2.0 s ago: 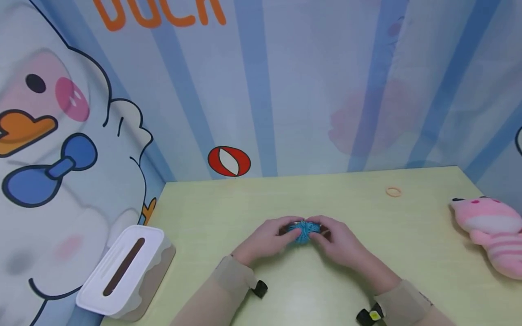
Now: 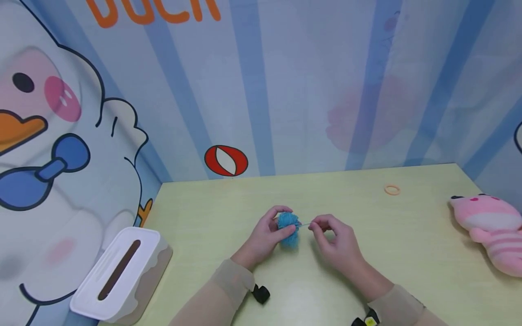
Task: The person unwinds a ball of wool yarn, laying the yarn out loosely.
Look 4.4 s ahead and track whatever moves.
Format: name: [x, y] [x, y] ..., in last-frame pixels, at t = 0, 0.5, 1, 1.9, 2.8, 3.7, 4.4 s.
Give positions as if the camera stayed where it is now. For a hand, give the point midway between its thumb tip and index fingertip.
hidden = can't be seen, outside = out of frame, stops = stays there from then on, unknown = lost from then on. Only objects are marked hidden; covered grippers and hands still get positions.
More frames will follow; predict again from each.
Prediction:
blue ball of wool yarn: [288, 228] [281, 225] [281, 226] [277, 223] [270, 221] [276, 222] [276, 222]
left hand: [292, 214] [288, 213] [286, 211] [284, 214] [279, 207] [284, 207] [283, 209]
right hand: [307, 221] [311, 220] [319, 216] [335, 213] [343, 209] [333, 207] [295, 218]

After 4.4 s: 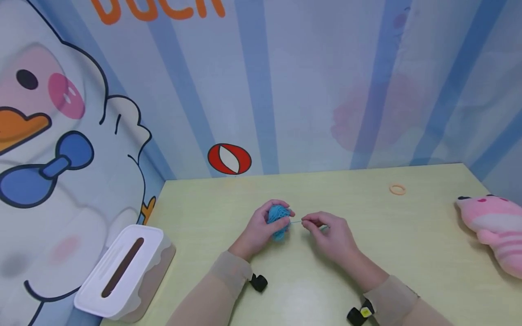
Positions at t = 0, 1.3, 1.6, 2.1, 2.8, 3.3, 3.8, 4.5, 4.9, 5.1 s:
blue ball of wool yarn: [279, 221] [272, 219] [270, 219] stops
left hand: [286, 208] [283, 207] [280, 205] [275, 200] [280, 202] [281, 203] [280, 206] [278, 203] stops
right hand: [299, 218] [332, 210] [344, 206] [369, 201] [328, 204] [287, 215] [309, 206] [359, 197] [372, 206] [370, 209]

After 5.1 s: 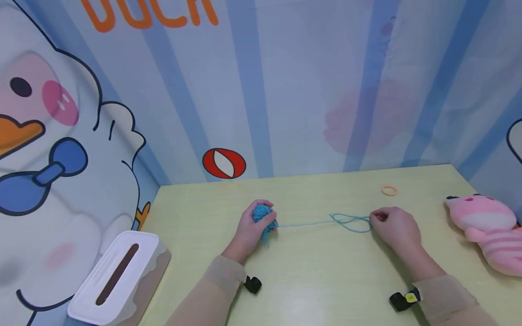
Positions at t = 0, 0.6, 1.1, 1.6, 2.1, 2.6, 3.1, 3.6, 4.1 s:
right hand: [363, 211] [285, 222] [277, 229] [291, 219] [314, 210] [337, 202] [358, 208] [325, 209] [284, 225]

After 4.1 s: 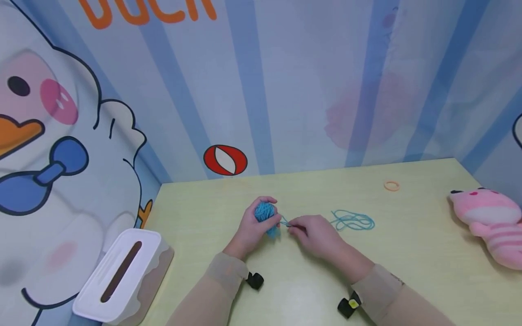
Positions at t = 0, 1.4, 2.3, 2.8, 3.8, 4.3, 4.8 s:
blue ball of wool yarn: [266, 216] [257, 215] [258, 216] [259, 215] [256, 213] [259, 213] [261, 214]
left hand: [276, 204] [266, 199] [268, 201] [270, 200] [266, 198] [268, 198] [272, 200]
right hand: [286, 222] [358, 198] [281, 206] [291, 204] [361, 199] [353, 199] [283, 214]

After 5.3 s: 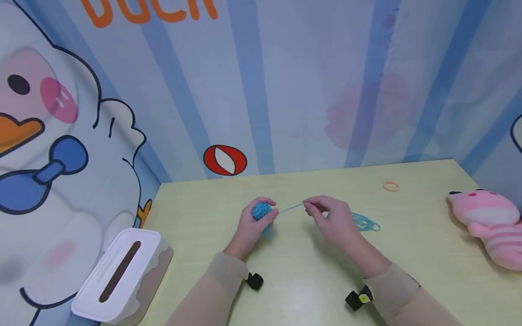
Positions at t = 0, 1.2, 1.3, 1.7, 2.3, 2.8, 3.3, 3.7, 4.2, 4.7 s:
left hand: [275, 202] [267, 198] [267, 197] [269, 198] [268, 198] [270, 200] [267, 197] [264, 197] [267, 197] [271, 200]
right hand: [300, 201] [363, 209] [361, 210] [324, 208] [278, 220] [306, 202] [336, 194] [359, 195] [363, 208] [317, 204]

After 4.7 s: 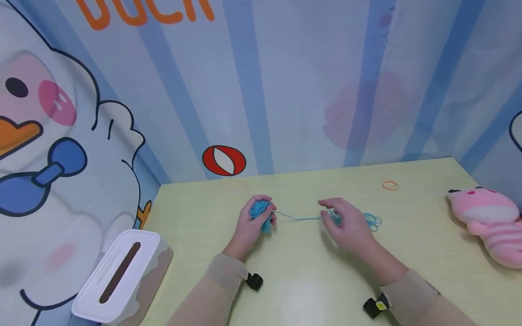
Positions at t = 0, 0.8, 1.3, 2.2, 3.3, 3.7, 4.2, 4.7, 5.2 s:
right hand: [316, 204] [288, 209] [319, 198] [365, 199] [284, 212] [285, 217] [326, 200] [356, 196] [364, 207]

